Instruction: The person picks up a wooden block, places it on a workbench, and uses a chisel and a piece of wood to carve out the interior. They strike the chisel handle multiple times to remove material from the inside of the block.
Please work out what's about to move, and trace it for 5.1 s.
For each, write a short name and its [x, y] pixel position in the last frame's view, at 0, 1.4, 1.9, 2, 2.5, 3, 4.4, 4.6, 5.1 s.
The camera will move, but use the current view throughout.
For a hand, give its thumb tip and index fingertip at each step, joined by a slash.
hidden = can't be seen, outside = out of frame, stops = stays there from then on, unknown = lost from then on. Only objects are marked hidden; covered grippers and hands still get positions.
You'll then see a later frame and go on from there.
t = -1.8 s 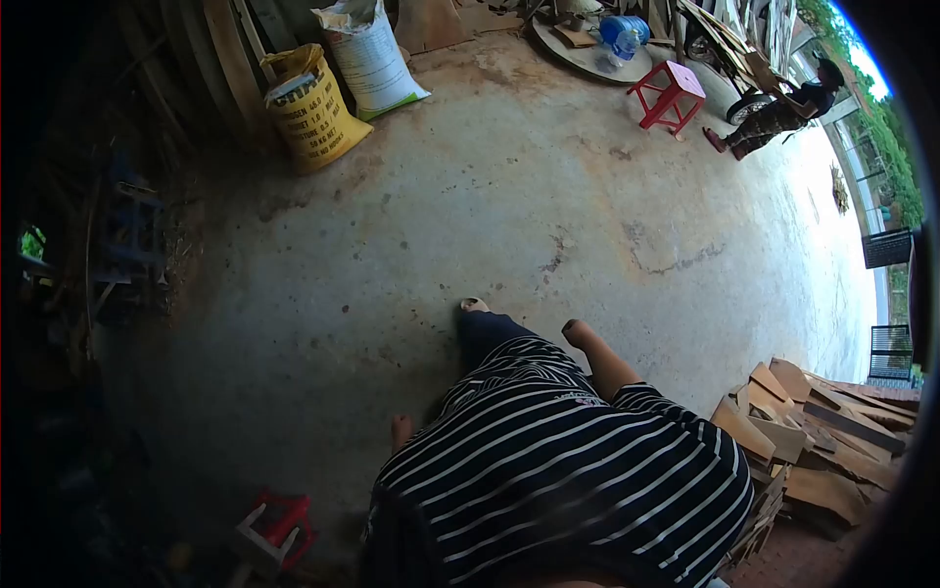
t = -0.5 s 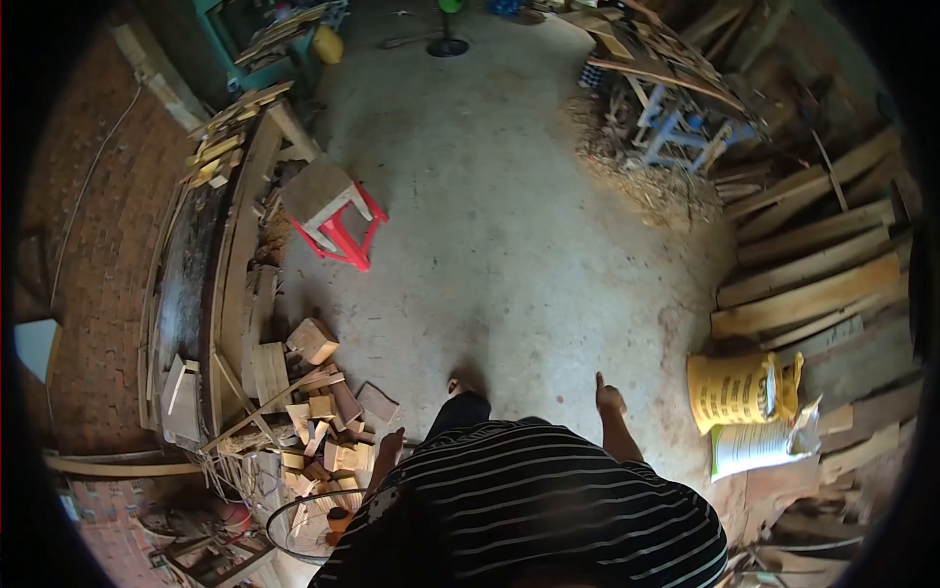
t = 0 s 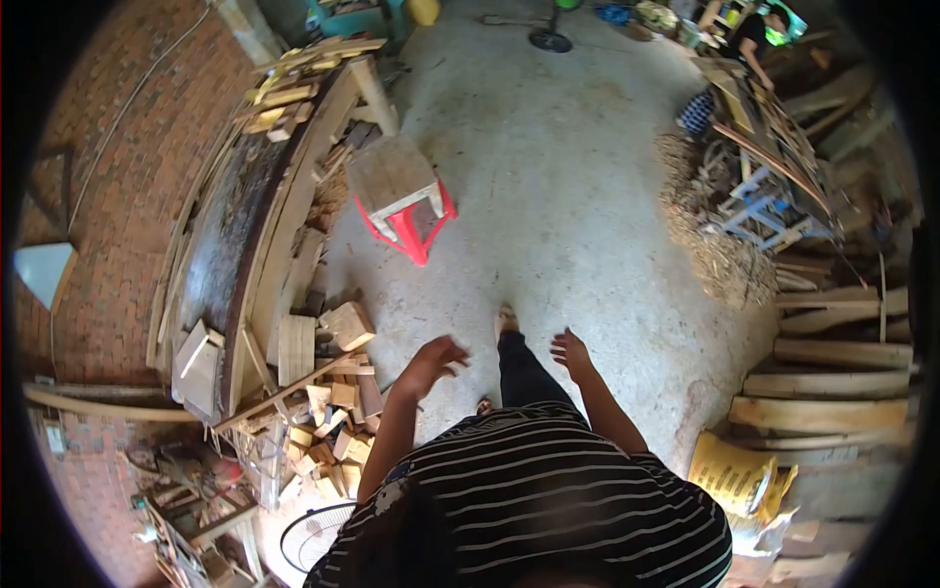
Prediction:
small hollowed square wooden block: [280, 131] [280, 131] [280, 131] [280, 131] [280, 129] [285, 133] [235, 160] [234, 161] [231, 168]
left hand: [448, 336]/[461, 353] [293, 347]/[300, 347] [311, 307]/[315, 312] [301, 299]/[305, 301] [262, 239]/[265, 243] [268, 263]/[271, 270] [223, 155]/[237, 163] [221, 152]/[232, 160] [231, 162]/[219, 162]
right hand: [566, 327]/[552, 337] [365, 197]/[370, 202] [344, 182]/[351, 184] [325, 165]/[329, 165] [278, 137]/[274, 125] [282, 137]/[281, 134] [230, 149]/[233, 151] [232, 153]/[236, 153] [238, 167]/[234, 161]

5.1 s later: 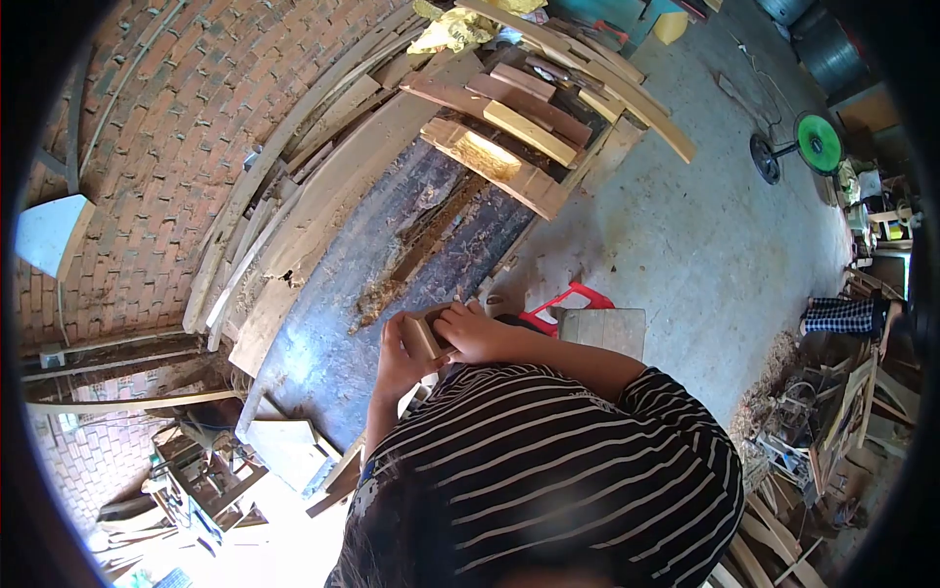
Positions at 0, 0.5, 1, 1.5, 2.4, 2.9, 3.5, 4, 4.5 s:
small hollowed square wooden block: [429, 335] [409, 302] [403, 309] [401, 316] [368, 266] [433, 130] [442, 221] [455, 244] [483, 232]
left hand: [445, 361]/[406, 315] [430, 332]/[374, 295] [428, 344]/[363, 306] [420, 345]/[366, 316] [373, 299]/[377, 299] [442, 167]/[442, 132] [423, 242]/[432, 224] [451, 262]/[430, 256] [486, 241]/[460, 241]
right hand: [451, 359]/[441, 331] [447, 319]/[440, 281] [438, 319]/[422, 299] [437, 331]/[412, 323] [500, 252]/[486, 247] [561, 126]/[551, 125] [552, 181]/[545, 184] [490, 214]/[473, 210] [489, 211]/[469, 196]

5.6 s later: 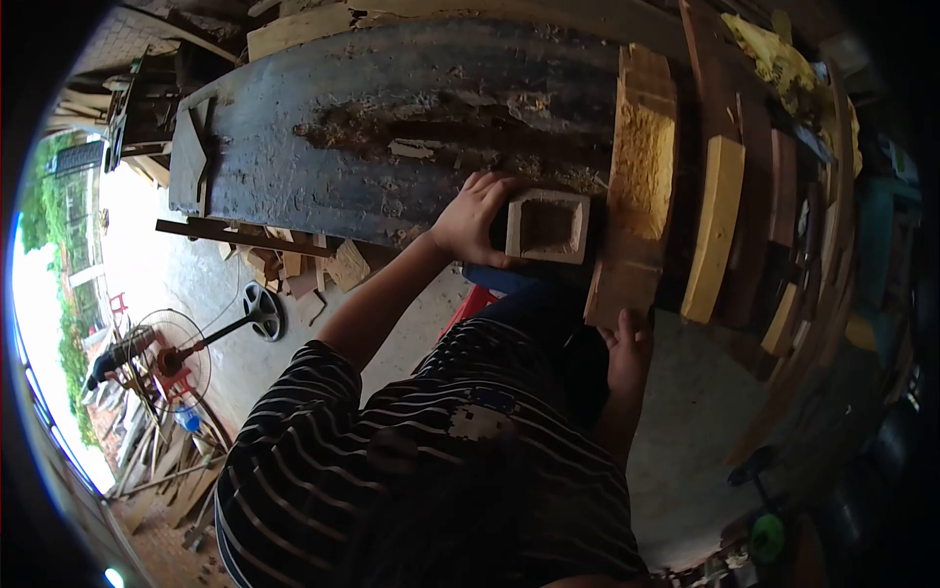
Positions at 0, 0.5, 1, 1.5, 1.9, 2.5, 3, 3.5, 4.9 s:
wooden-handled chisel: hidden [807, 232] [807, 232] [804, 267] [808, 303] [623, 309] [505, 274] [531, 294] [532, 169]
left hand: [518, 257]/[522, 180] [524, 259]/[525, 183] [529, 254]/[532, 189] [529, 251]/[535, 182] [531, 248]/[534, 178] [571, 351]/[615, 317] [466, 278]/[490, 276] [518, 299]/[530, 302] [572, 252]/[555, 255]
right hand: [627, 311]/[628, 297] [629, 309]/[628, 298] [680, 376]/[686, 374] [788, 328]/[791, 333] [795, 365]/[787, 358] [553, 434]/[558, 426] [583, 426]/[592, 419] [580, 443]/[585, 434] [658, 426]/[657, 418]

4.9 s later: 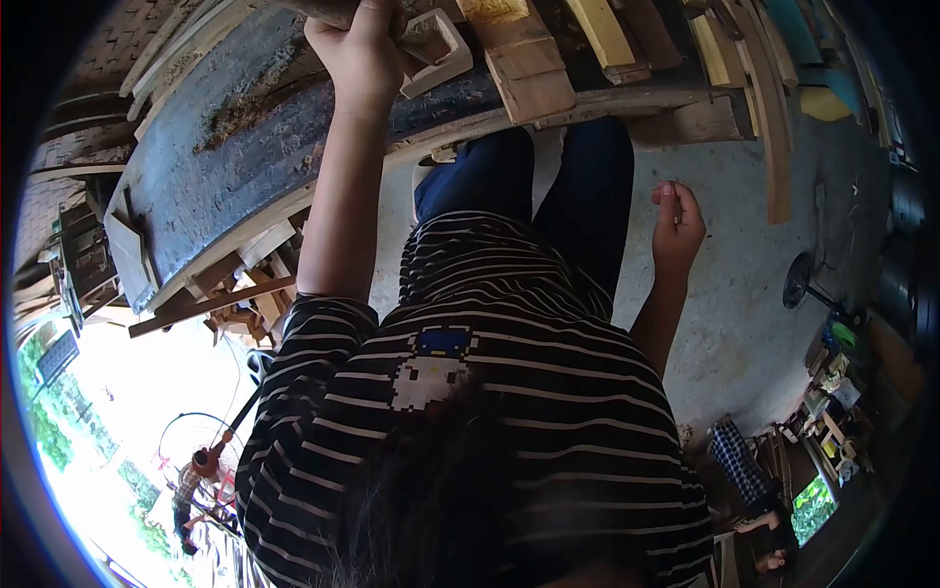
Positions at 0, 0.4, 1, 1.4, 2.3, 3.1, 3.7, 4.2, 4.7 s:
small hollowed square wooden block: [433, 51] [433, 51] [433, 51] [433, 51] [433, 51] [433, 51] [450, 70] stops
wooden-handled chisel: [374, 22] [381, 19] [388, 16] [395, 15] [543, 79] [580, 115] [534, 35] [450, 6] [543, 31]
left hand: outside outside outside outside [556, 101]/[555, 51] [399, 184]/[384, 187] [448, 111]/[403, 52] stops
right hand: [668, 187]/[662, 185] [677, 194]/[671, 192] [619, 249]/[626, 240] [627, 296]/[625, 298] [537, 117]/outside [612, 125]/[635, 130] [693, 64]/[730, 41] outside outside/[641, 12]

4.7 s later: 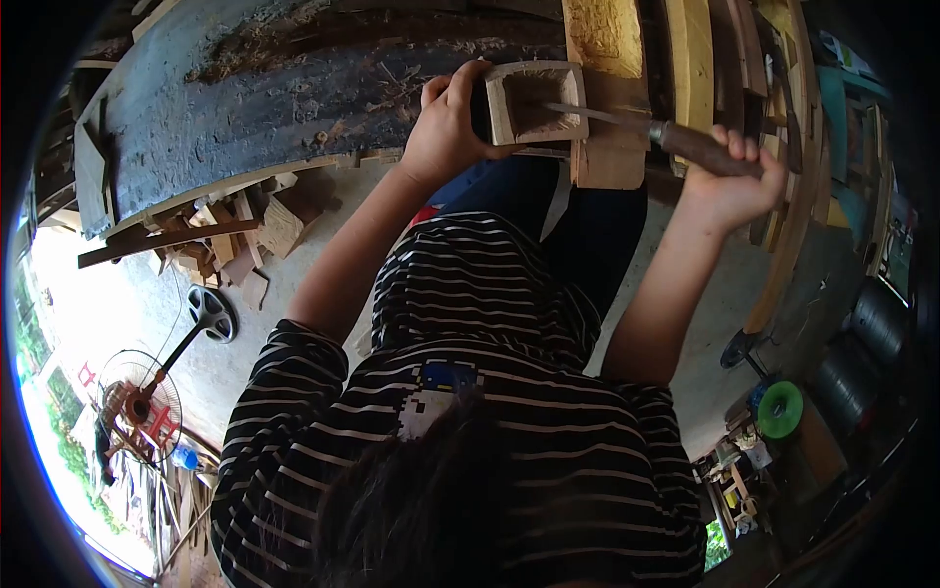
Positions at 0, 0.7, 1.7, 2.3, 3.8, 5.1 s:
small hollowed square wooden block: [536, 103] [528, 83] [543, 120] [549, 117] stops
wooden-handled chisel: [668, 135] [653, 164] [668, 132] [680, 131] [694, 116] [694, 131]
left hand: [511, 147]/[484, 63] [524, 133]/[470, 64] [522, 183]/[504, 63] [525, 179]/[503, 63] [531, 171]/[505, 58] [528, 160]/[511, 55]
right hand: [768, 150]/[758, 160] [747, 226]/[756, 237] [766, 145]/[766, 159] [798, 156]/[799, 152] [812, 123]/[806, 132] [821, 123]/[816, 126]

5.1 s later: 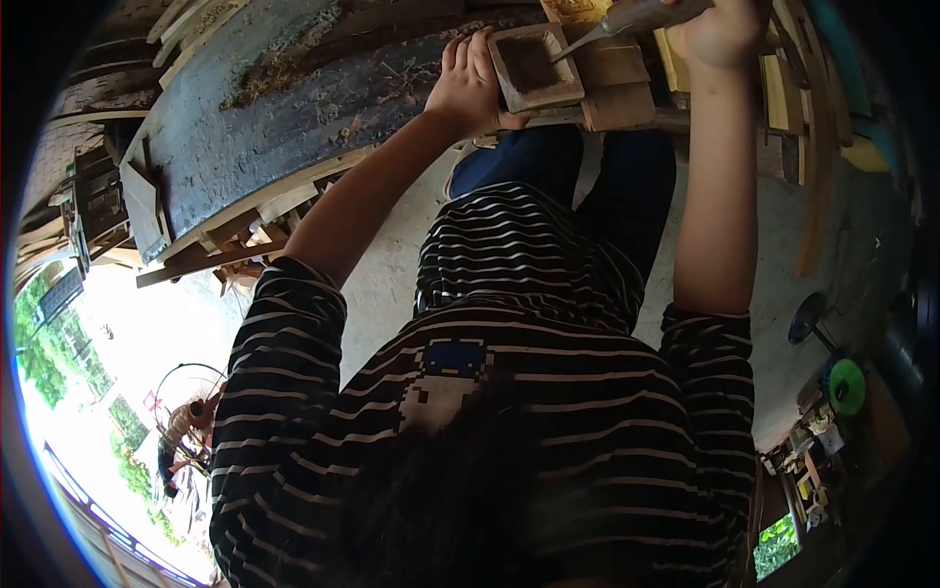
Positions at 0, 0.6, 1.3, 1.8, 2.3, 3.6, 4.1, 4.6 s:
wooden-handled chisel: [621, 21] [647, 23] [644, 34] [659, 56] [652, 26] [660, 76] [628, 40] [658, 46]
right hand: outside outside outside [754, 40]/[760, 43] outside [769, 77]/[767, 82] outside/[743, 3] [752, 24]/[748, 21]

